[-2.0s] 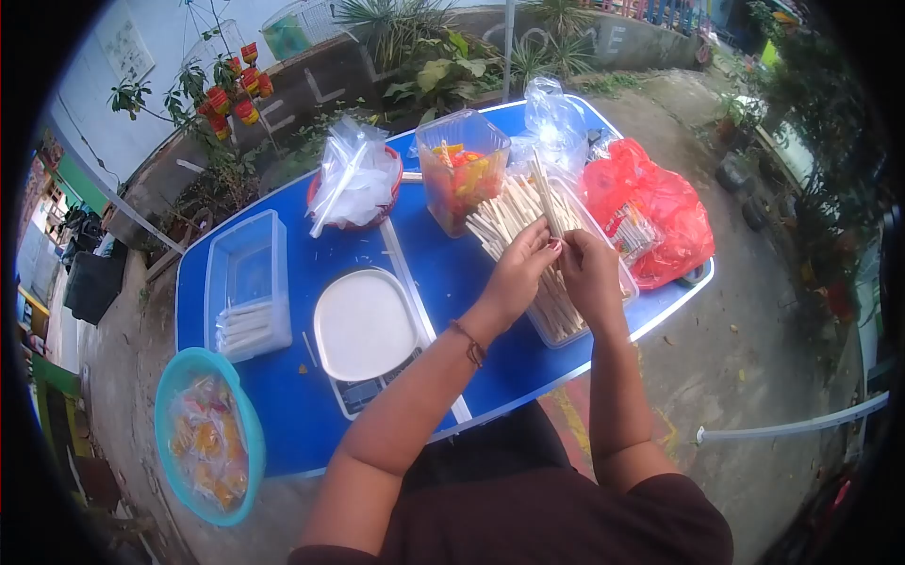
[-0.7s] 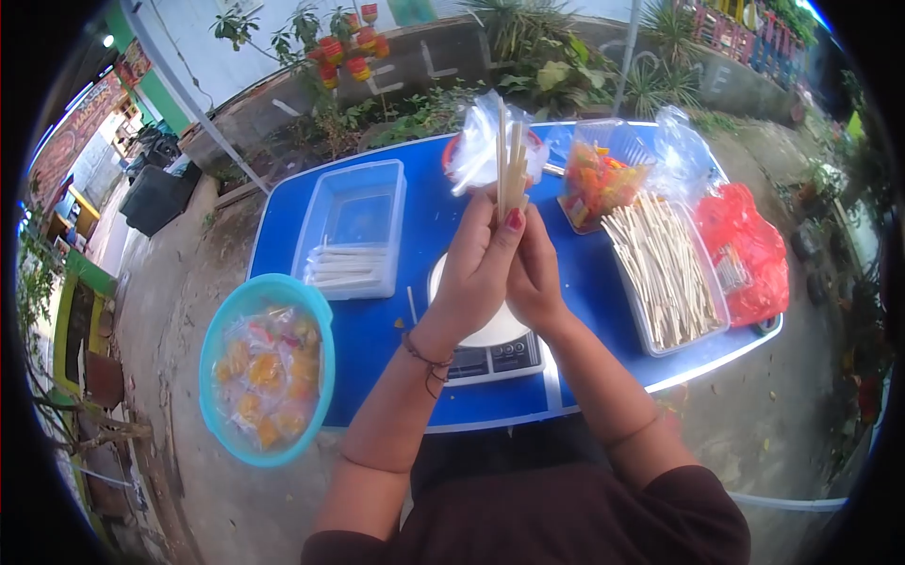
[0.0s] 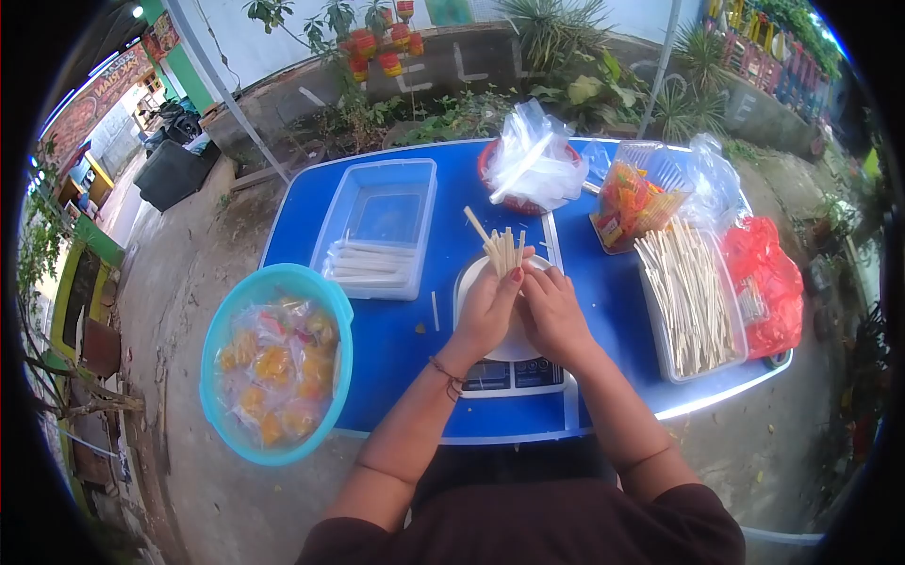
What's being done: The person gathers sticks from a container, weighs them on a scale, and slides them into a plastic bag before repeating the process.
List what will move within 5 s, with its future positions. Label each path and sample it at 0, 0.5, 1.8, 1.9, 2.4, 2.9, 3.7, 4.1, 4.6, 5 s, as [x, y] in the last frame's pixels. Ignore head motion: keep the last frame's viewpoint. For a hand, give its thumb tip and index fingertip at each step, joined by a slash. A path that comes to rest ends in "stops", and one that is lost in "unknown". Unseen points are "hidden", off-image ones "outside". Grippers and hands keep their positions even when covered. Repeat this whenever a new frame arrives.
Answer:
handful of pale sticks: [503, 257] [505, 287] [464, 278] [468, 279] [494, 273] [494, 284] [493, 289] [493, 289] [481, 287] [481, 286]
left hand: [518, 271]/[530, 267] [532, 283]/[537, 269] [461, 254]/[480, 270] [463, 257]/[482, 272] [498, 278]/[521, 278] [501, 278]/[520, 276] [510, 283]/[523, 270] [511, 286]/[520, 270] [492, 277]/[496, 264] [492, 277]/[496, 263]
right hand: [524, 302]/[517, 272] [494, 290]/[494, 249] [505, 305]/[511, 273] [493, 317]/[504, 290] [509, 312]/[516, 294] [521, 297]/[525, 288] [525, 301]/[528, 298] [526, 301]/[530, 300] [540, 293]/[546, 292] [537, 299]/[543, 292]

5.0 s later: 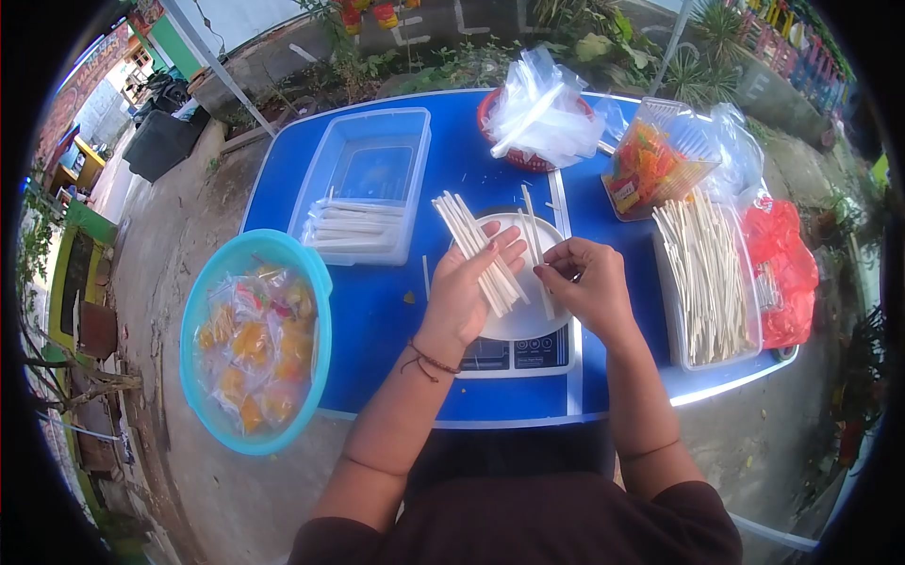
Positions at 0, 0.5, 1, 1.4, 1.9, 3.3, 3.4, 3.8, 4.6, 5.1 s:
handful of pale sticks: [479, 253] [487, 254] [496, 256] [504, 252] [499, 256] hidden hidden [497, 253] [505, 257] [498, 259]
right hand: [544, 270]/[550, 262] [548, 266]/[555, 259] [524, 278]/[534, 270] [525, 277]/[531, 271] [531, 274]/[537, 273] [541, 267]/[548, 265] [541, 267]/[550, 264] [521, 279]/[533, 273] [534, 267]/[536, 267] [532, 268]/[535, 266]

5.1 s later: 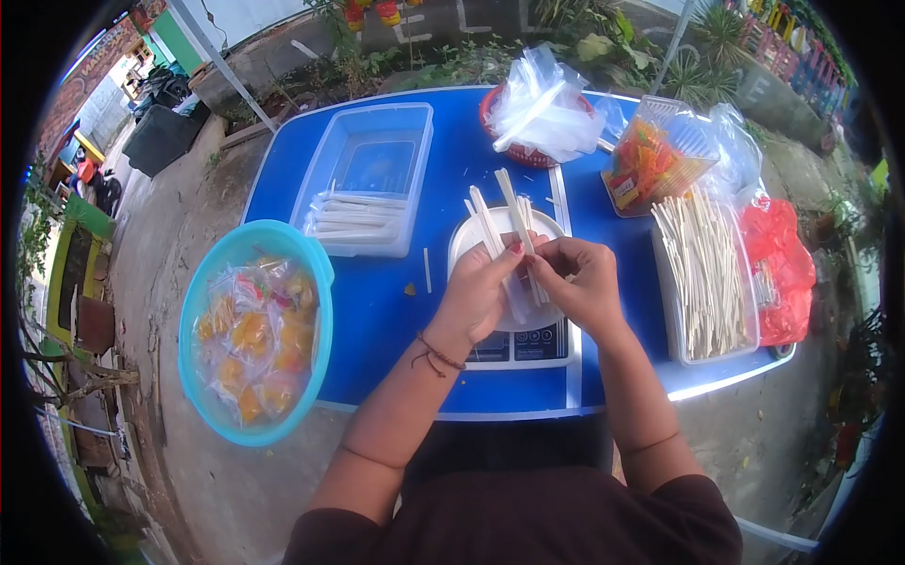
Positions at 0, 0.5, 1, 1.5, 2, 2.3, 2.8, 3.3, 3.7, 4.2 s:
handful of pale sticks: [499, 250] [470, 244] [473, 243] [477, 243] [491, 240] [495, 242] [496, 245] [488, 250] [473, 247] [474, 247]
left hand: [518, 243]/[537, 236] [477, 226]/[495, 213] unknown
right hand: [534, 259]/[536, 258] [544, 258]/[546, 255] [553, 256]/[556, 257] [536, 261]/[543, 258] [516, 276]/[521, 274] [520, 273]/[523, 273] [524, 271]/[528, 271] [525, 268]/[529, 272] [542, 257]/[545, 260] [542, 259]/[548, 261]

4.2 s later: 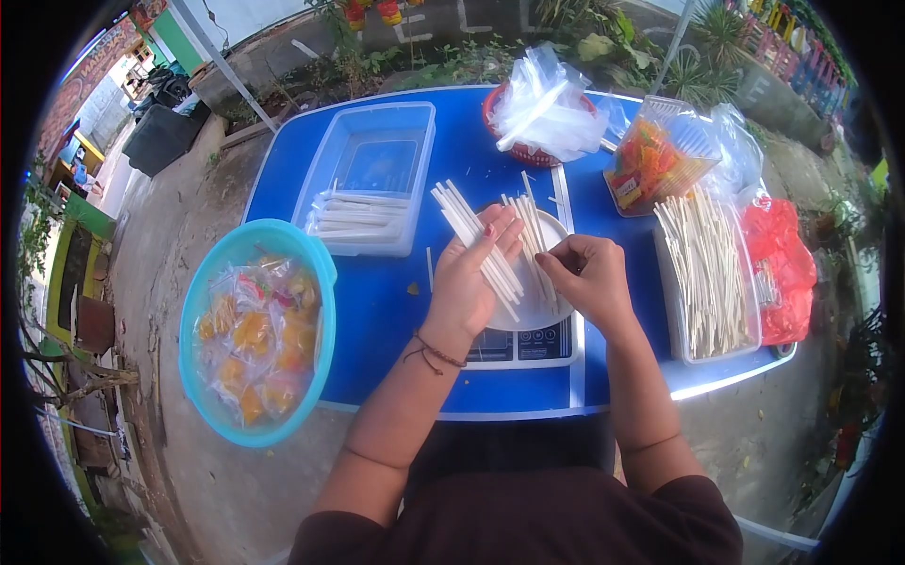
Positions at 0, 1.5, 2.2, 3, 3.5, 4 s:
right hand: [546, 258]/[552, 261] [545, 261]/[561, 272] [510, 319]/[537, 287] [537, 271]/[546, 273] [531, 277]/[546, 280] [511, 290]/[528, 281]

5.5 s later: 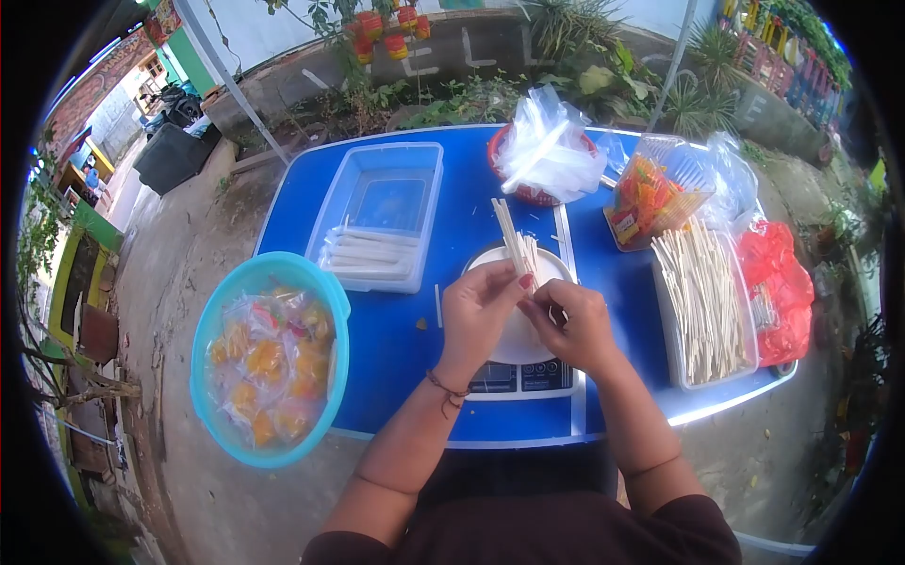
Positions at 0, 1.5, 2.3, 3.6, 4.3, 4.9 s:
small bundle of pale sticks: [532, 261] [532, 261] [535, 287] [530, 300] [521, 293] [518, 295]
left hand: [526, 280]/[525, 264] [521, 285]/[515, 272] [513, 279]/[506, 275] [513, 286]/[506, 280] [502, 277]/[496, 274] [508, 271]/[505, 268]
right hand: [527, 305]/[541, 306] [529, 304]/[534, 294] [540, 296]/[545, 283] [538, 287]/[553, 305] [521, 317]/[534, 291] [535, 307]/[535, 285]

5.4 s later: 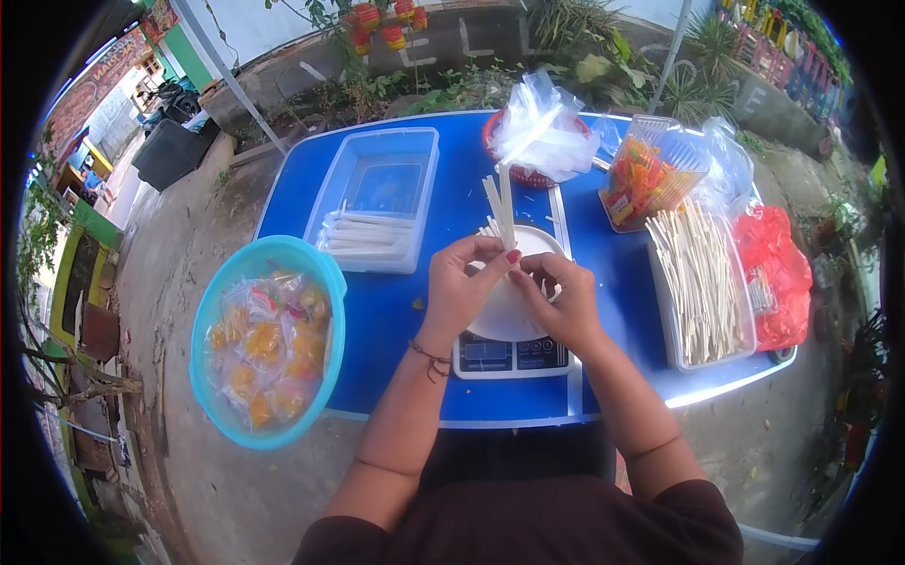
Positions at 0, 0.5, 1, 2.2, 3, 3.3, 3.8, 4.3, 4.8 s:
handful of pale sticks: [505, 223] [547, 210] hidden hidden hidden hidden hidden hidden hidden
narrow clear plastic bag: [527, 137] [527, 137] [527, 137] [527, 137] [492, 197] [491, 256] [470, 292] [505, 301] [505, 313]
left hand: [513, 254]/[510, 250] [556, 267]/[550, 227] [696, 333]/[693, 269] [497, 280]/[500, 263] [476, 231]/[471, 202] [468, 252]/[468, 251] [474, 257]/[461, 243] [486, 259]/[480, 244] [490, 261]/[485, 253]
right hand: [517, 277]/[521, 270] [574, 263]/[576, 258] [724, 303]/[728, 299] [522, 276]/[523, 257] [517, 258]/[494, 240] [523, 278]/[506, 262] [493, 301]/[509, 248] [514, 270]/[526, 237] [513, 266]/[531, 231]

